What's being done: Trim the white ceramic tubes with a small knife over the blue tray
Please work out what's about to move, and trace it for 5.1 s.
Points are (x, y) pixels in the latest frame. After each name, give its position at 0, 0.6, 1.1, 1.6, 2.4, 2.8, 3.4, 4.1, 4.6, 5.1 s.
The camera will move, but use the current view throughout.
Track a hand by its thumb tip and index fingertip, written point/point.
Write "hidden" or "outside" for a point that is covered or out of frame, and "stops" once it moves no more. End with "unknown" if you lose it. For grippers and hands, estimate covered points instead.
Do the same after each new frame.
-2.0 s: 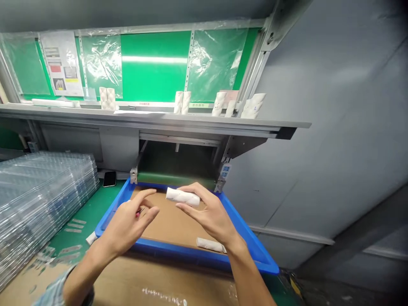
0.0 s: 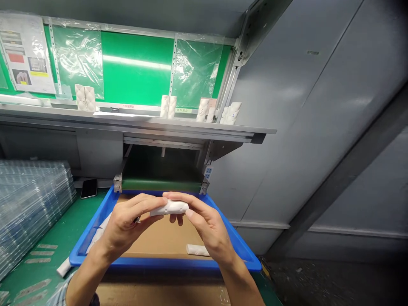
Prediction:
small pink-handled knife: (136, 220) (136, 222) (135, 222) (146, 201) (126, 220) (127, 219) (145, 214) (141, 215) (140, 218) (140, 211)
left hand: (159, 214)/(167, 204) (156, 215)/(167, 204) (156, 215)/(166, 205) (149, 203)/(152, 200) (163, 216)/(157, 208) (164, 218)/(158, 206) (162, 217)/(163, 204) (161, 215)/(160, 207) (159, 214)/(158, 204) (147, 208)/(147, 212)
right hand: (185, 207)/(169, 198) (185, 209)/(170, 202) (184, 211)/(168, 202) (179, 208)/(173, 197) (176, 216)/(166, 204) (176, 217)/(167, 205) (174, 213)/(171, 199) (171, 216)/(170, 191) (173, 215)/(173, 192) (169, 211)/(166, 200)

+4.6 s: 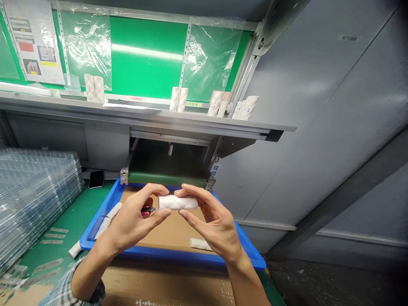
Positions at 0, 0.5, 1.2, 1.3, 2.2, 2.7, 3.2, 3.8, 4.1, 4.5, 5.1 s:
white ceramic tube: (178, 202) (178, 203) (179, 219) (179, 219) (179, 215) (173, 211) (174, 209) (174, 208) (172, 201) (176, 203) (174, 204)
small pink-handled knife: (147, 211) (148, 204) (145, 214) (145, 215) (142, 217) (137, 212) (137, 213) (141, 214) (144, 204) (140, 207) (138, 209)
left hand: (167, 208)/(165, 198) (156, 201)/(155, 205) (182, 226)/(161, 222) (183, 226)/(161, 224) (177, 223)/(158, 227) (174, 216)/(156, 217) (174, 215)/(157, 218) (174, 215)/(170, 200) (162, 205)/(165, 191) (164, 205)/(172, 191) (163, 207)/(173, 194)
right hand: (181, 210)/(182, 187) (177, 206)/(174, 195) (179, 218)/(175, 214) (180, 219)/(176, 215) (182, 217)/(173, 208) (173, 215)/(170, 203) (172, 211)/(175, 202) (171, 211)/(176, 201) (171, 210)/(173, 195) (173, 206)/(177, 196) (174, 205)/(175, 197)

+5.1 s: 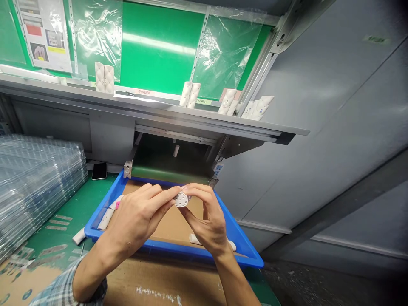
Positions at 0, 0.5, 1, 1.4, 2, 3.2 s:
white ceramic tube: (182, 200) (181, 199) (180, 199) (176, 198) (175, 197) (174, 210)
left hand: (171, 201)/(181, 190) (170, 199)/(174, 190) (170, 199)/(171, 195) (168, 198)/(163, 201) (166, 198)/(167, 210) (170, 203)/(166, 206)
right hand: (180, 201)/(183, 193) (180, 200)/(183, 192) (180, 201)/(181, 192) (181, 200)/(178, 192) (179, 198)/(176, 196) (174, 211)/(173, 201)

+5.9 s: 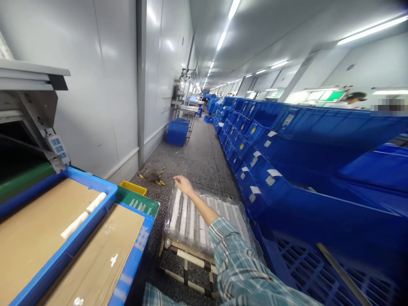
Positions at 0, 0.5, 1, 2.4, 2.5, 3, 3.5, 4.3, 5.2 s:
right hand: (171, 182)/(172, 177) (65, 183)/(52, 184) outside outside outside outside outside outside outside

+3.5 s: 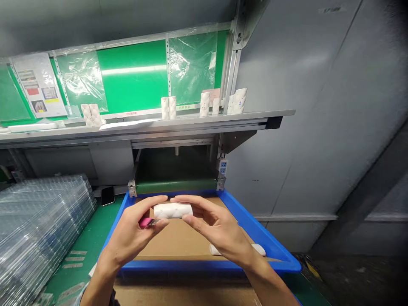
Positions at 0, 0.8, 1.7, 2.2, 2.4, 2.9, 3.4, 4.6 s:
white ceramic tube: (173, 211) (177, 214) (172, 214) (163, 222) (164, 222) (163, 219) (164, 221) (162, 222)
small pink-handled knife: (146, 223) (146, 225) (155, 218) (146, 225) (146, 225) (156, 223) (142, 223) (145, 226)
left hand: (167, 218)/(168, 203) (169, 222)/(170, 207) (164, 216)/(159, 223) (179, 227)/(159, 229) (180, 227)/(160, 228) (177, 223)/(170, 214) (176, 223)/(158, 224) (178, 227)/(164, 229)
right hand: (182, 215)/(174, 201) (180, 222)/(175, 205) (179, 221)/(173, 208) (179, 225)/(171, 213) (180, 225)/(172, 212) (178, 225)/(169, 215) (178, 226)/(166, 212) (180, 225)/(167, 212)

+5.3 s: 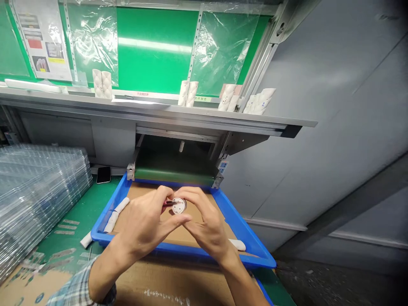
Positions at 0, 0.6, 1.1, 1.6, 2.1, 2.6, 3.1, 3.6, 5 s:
white ceramic tube: (178, 206) (185, 202) (185, 202) (184, 202) (184, 202) (182, 201) (183, 199) (184, 205) (181, 205)
small pink-handled knife: (164, 204) (149, 202) (147, 204) (145, 203) (146, 203) (144, 204) (145, 206) (156, 213) (145, 206)
left hand: (178, 204)/(170, 200) (171, 201)/(180, 191) (169, 201)/(180, 193) (169, 199)/(178, 193) (170, 201)/(179, 194) (168, 199)/(176, 193) (173, 202)/(173, 200) (173, 206)/(175, 195) (182, 210)/(161, 210)
right hand: (175, 209)/(173, 196) (185, 205)/(180, 192) (188, 205)/(178, 194) (187, 206)/(178, 194) (187, 206)/(178, 193) (185, 205)/(177, 193) (184, 201)/(181, 192) (178, 208)/(186, 187) (180, 207)/(176, 194)

